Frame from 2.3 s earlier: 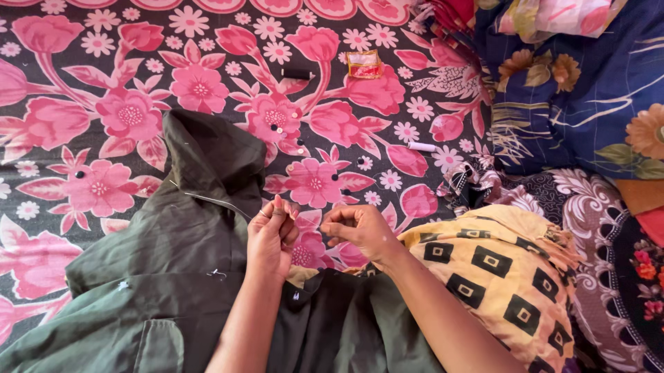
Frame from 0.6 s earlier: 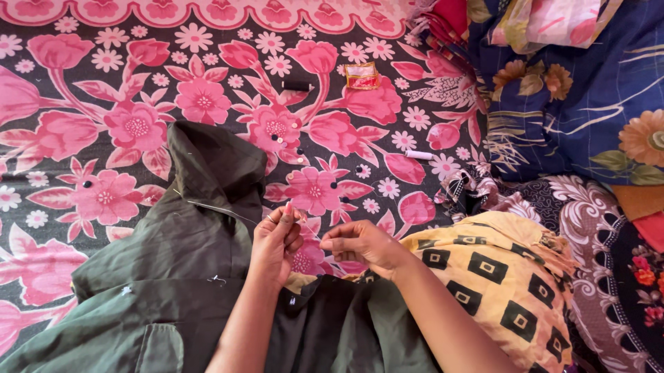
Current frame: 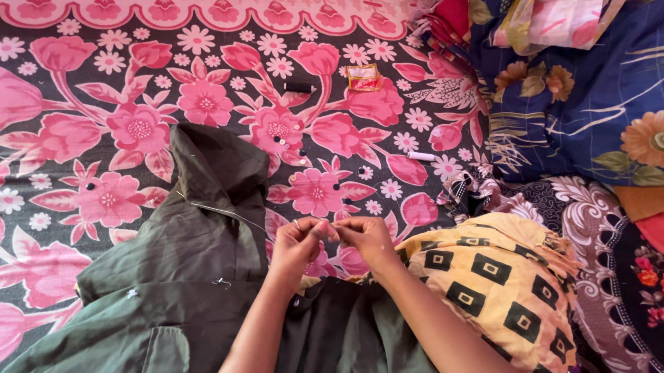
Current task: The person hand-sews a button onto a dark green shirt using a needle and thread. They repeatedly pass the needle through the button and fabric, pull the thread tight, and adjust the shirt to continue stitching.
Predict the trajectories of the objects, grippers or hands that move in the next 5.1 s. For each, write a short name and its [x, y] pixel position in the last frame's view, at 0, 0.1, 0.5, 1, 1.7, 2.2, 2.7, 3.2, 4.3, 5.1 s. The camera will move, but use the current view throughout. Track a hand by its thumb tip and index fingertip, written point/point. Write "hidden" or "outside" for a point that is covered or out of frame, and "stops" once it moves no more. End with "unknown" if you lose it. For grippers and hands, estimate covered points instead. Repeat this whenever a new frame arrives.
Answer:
needle with white thread: [330, 225] [323, 225] [317, 229] [326, 221] [334, 242] [333, 239] [333, 233] [327, 225] [329, 231] [327, 235]
left hand: [323, 224]/[331, 234] [311, 218]/[320, 229] [307, 216]/[318, 224] [315, 217]/[327, 222] [338, 253]/[329, 237] [329, 235]/[327, 235] [327, 230]/[322, 230] [328, 237]/[332, 228] [325, 235]/[325, 232] [322, 231]/[320, 231]
right hand: [336, 225]/[330, 227] [333, 231]/[327, 232] [332, 236]/[324, 239] [340, 224]/[332, 236] [341, 239]/[342, 238] [339, 246]/[340, 246] [343, 240]/[342, 239] [341, 224]/[334, 221] [339, 229]/[331, 232] [334, 237]/[327, 242]

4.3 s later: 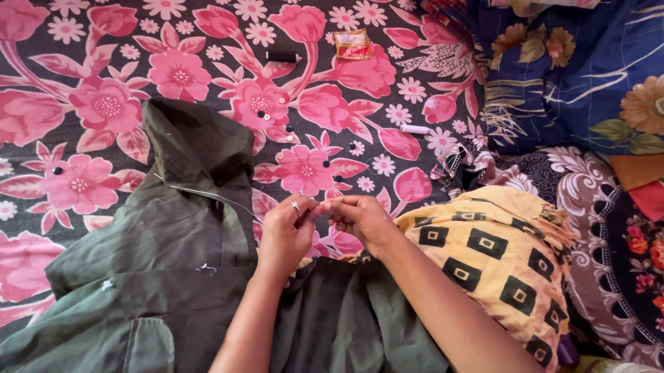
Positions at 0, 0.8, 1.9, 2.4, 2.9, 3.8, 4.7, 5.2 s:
needle with white thread: [321, 206] [319, 211] [321, 198] [323, 199] [319, 197] [312, 200] [309, 201] [344, 186]
left hand: [317, 211]/[317, 208] [314, 207]/[311, 207] [319, 202]/[319, 206] [320, 204]/[319, 207] [315, 201]/[317, 201] [298, 192]/[306, 202] [277, 189]/[286, 202] [297, 216]/[300, 212]
right hand: [331, 205]/[323, 208] [326, 213]/[319, 218] [332, 199]/[325, 200] [335, 196]/[329, 198] [325, 199]/[322, 204] [323, 207]/[324, 215] [326, 208]/[325, 209] [396, 163]/[392, 161]

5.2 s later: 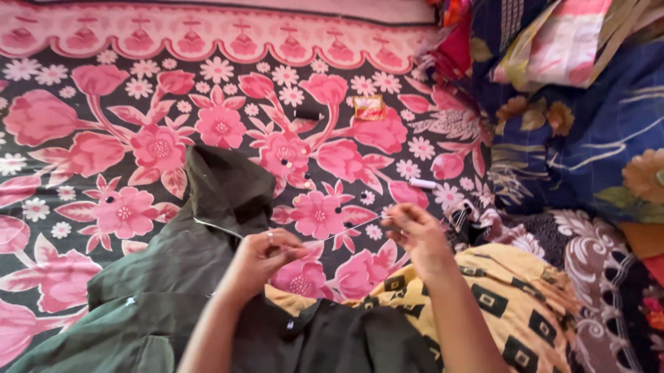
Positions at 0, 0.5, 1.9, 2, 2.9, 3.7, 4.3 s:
dark green shirt: [213, 303] [213, 303] [213, 303] [213, 303] [268, 324] [283, 308] [261, 312]
needle with white thread: [348, 230] [355, 209] [382, 257] [381, 255] hidden [351, 250] [311, 287]
left hand: [301, 252]/[304, 249] [225, 227]/[225, 229] [272, 276]/[267, 264] [264, 280]/[257, 267] unknown
right hand: [399, 213]/[396, 211] [485, 198]/[479, 198] [380, 256]/[386, 244] [378, 256]/[385, 237] [520, 365]/[529, 353] [351, 252]/[352, 246] [315, 294]/[315, 286]

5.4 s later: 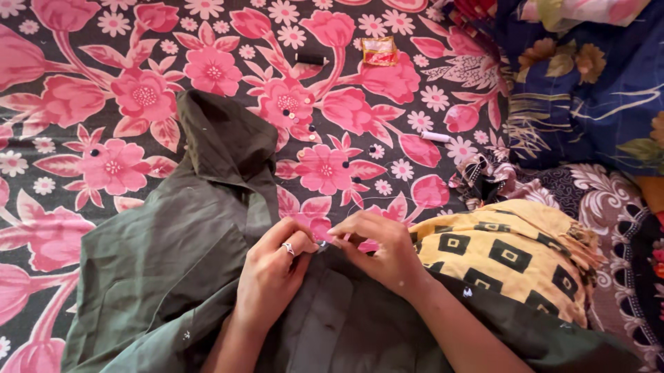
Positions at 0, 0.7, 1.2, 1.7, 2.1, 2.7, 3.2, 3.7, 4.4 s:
needle with white thread: [328, 242] [321, 246] [322, 246] [604, 159] [345, 202] [318, 236] [318, 238] [518, 165] [319, 238]
right hand: [337, 244]/[335, 234] [330, 256]/[329, 247] [326, 254]/[329, 245] [571, 146]/[571, 159] [359, 212]/[354, 205] [325, 239]/[328, 235] [325, 243]/[325, 235] [526, 157]/[531, 157] [324, 240]/[322, 230]

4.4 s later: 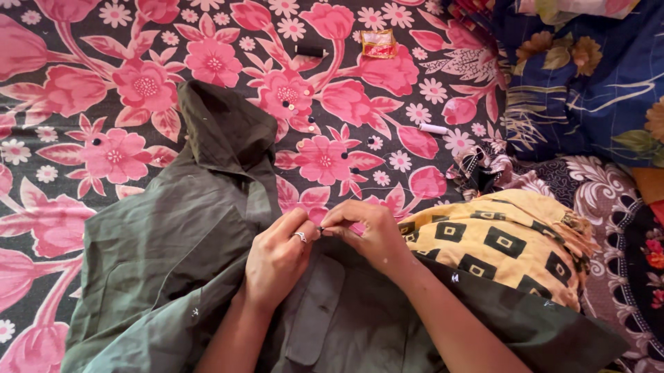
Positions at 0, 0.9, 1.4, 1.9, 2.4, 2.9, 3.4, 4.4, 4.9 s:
dark green shirt: [276, 285] [280, 283] [296, 284] [299, 281] [294, 279] [272, 282] [272, 268] [272, 268] [281, 274]
needle with white thread: [321, 228] [383, 168] [361, 240] [399, 260] [368, 262] [355, 259] [397, 260] [422, 182] [434, 164]
left hand: [310, 239]/[313, 234] [307, 218]/[307, 216] [309, 262]/[276, 241] [319, 237]/[314, 237] [225, 248]/[214, 248] [325, 281]/[313, 259] [327, 260]/[323, 251] [320, 246]/[312, 241] [322, 243]/[313, 239]
right hand: [325, 230]/[323, 220] [396, 175]/[389, 165] [362, 248]/[364, 250] [403, 277]/[415, 265] [378, 274]/[366, 274] [357, 272]/[350, 268] [401, 272]/[401, 269] [436, 174]/[435, 176] [450, 160]/[437, 156]

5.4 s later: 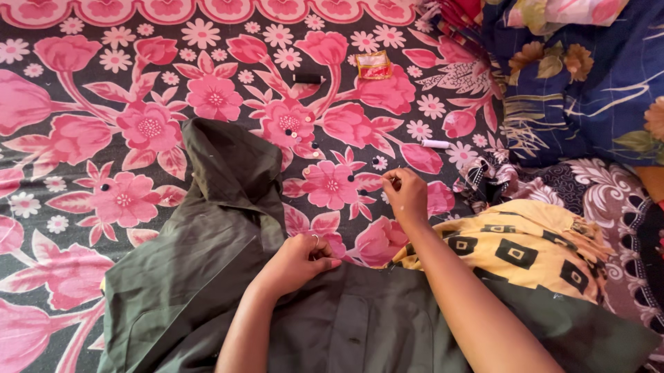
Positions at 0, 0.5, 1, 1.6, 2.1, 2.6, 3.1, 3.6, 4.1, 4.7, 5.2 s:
needle with white thread: [381, 181] [365, 187] [363, 187] [364, 187] [398, 159] [385, 170] [382, 170] [361, 191] [387, 177] [376, 199] [367, 206]
small black button: [362, 193] [362, 193] [362, 193] [362, 193] [362, 193] [362, 193] [362, 193] [360, 194] [389, 182] [379, 207] [370, 213]
right hand: [381, 179]/[386, 179] [369, 186]/[378, 183] [364, 187]/[371, 178] [365, 184]/[370, 181] [399, 161]/[400, 160] [389, 174]/[388, 169] [388, 174]/[386, 169] [360, 193]/[366, 189] [390, 174]/[389, 175] [383, 200]/[380, 199] [373, 206]/[372, 206]

